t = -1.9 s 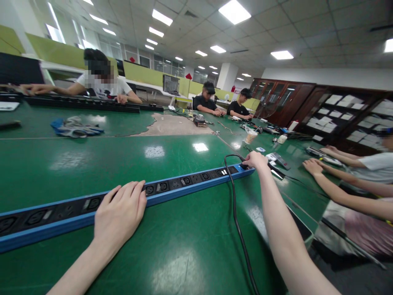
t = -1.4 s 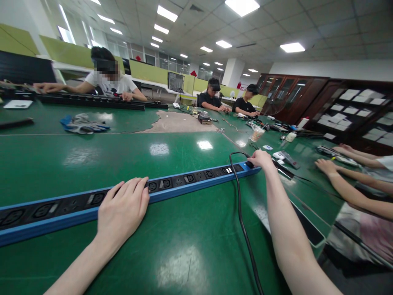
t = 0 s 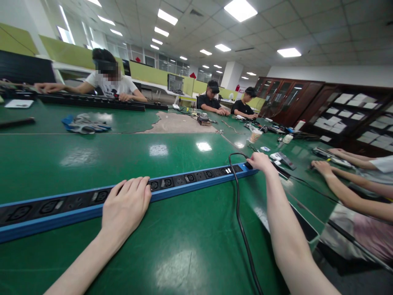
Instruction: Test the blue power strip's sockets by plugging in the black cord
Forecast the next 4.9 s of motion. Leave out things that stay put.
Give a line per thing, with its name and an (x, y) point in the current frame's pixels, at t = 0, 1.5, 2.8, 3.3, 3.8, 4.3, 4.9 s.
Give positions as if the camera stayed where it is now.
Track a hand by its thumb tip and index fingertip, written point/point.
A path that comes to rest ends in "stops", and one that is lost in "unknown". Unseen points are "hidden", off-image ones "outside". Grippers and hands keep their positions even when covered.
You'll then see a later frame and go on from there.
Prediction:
black power cord with plug: (238, 202) (236, 205) (245, 203) (245, 201) (243, 201) (244, 202) (246, 203)
left hand: (150, 191)/(152, 178) (162, 196)/(155, 175) stops
right hand: (248, 159)/(252, 161) (250, 160)/(254, 161) (258, 158)/(260, 160) (257, 159)/(261, 161) (256, 161)/(260, 161) (257, 161)/(258, 160) (254, 163)/(257, 162)

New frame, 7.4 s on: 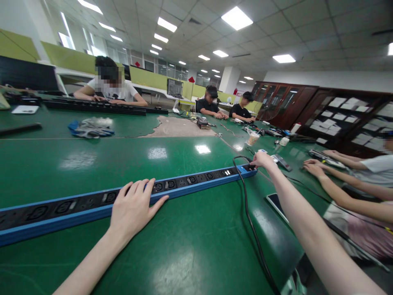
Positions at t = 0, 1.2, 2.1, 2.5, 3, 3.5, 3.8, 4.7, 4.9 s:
black power cord with plug: (246, 205) (247, 195) (249, 191) (198, 209) (164, 255) (168, 263) (169, 267) (167, 272) (171, 275)
left hand: (166, 197)/(157, 179) (166, 196)/(157, 180) (167, 197)/(158, 180) (177, 190)/(171, 168) (178, 190)/(177, 204) (183, 195)/(180, 208) (183, 197)/(179, 209) (183, 198)/(179, 210) (185, 199)/(184, 209)
right hand: (251, 165)/(255, 164) (249, 162)/(254, 163) (259, 149)/(262, 151) (214, 171)/(214, 166) unknown

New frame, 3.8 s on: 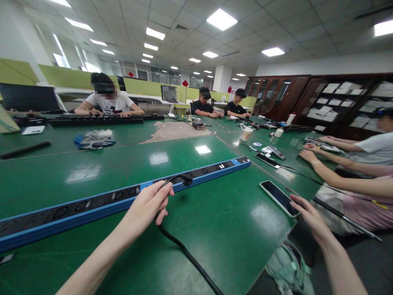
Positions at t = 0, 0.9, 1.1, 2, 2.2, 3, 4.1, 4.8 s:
black power cord with plug: (167, 234) (165, 236) (168, 237) (180, 212) (183, 209) (139, 230) outside outside
left hand: (174, 183)/(173, 195) (174, 183)/(173, 195) (175, 184)/(176, 193) (103, 213)/(98, 189) (103, 213)/(94, 195) outside outside outside
right hand: (293, 204)/(291, 198) (291, 195)/(293, 189) (253, 188)/(249, 177) (149, 169)/(146, 164) (148, 168)/(144, 167) (57, 189)/(66, 197) outside outside

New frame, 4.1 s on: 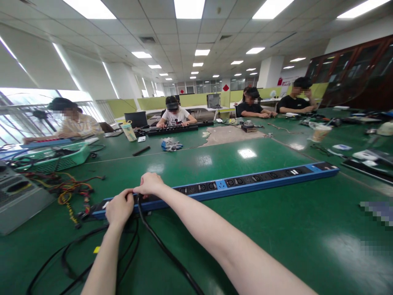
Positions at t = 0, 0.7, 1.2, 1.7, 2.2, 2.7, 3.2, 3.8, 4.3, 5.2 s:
black power cord with plug: (152, 233) (149, 237) (161, 231) (144, 239) (135, 241) (131, 243) (129, 243) (131, 243) (130, 244) (172, 227)
right hand: (131, 195)/(141, 191) (132, 192)/(142, 189) (138, 189)/(144, 192) (128, 194)/(137, 189) (130, 197)/(136, 192) (130, 195)/(135, 192) (131, 194)/(136, 190) (131, 195)/(136, 191) (130, 197)/(137, 194) (154, 183)/(156, 181)

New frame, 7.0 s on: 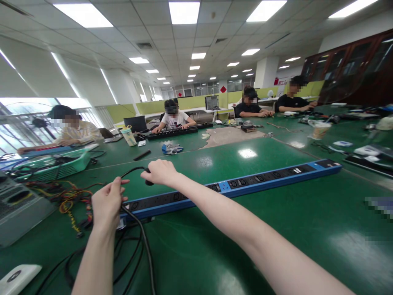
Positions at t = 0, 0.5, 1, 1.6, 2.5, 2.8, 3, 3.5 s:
black power cord with plug: (138, 221) (137, 229) (149, 226) (150, 227) (153, 228) stops
left hand: (123, 179)/(127, 181) (134, 189)/(130, 193) (129, 197)/(129, 194) (132, 199)/(134, 197) stops
right hand: (143, 173)/(152, 173) (153, 193)/(161, 195) (152, 190)/(158, 192) unknown

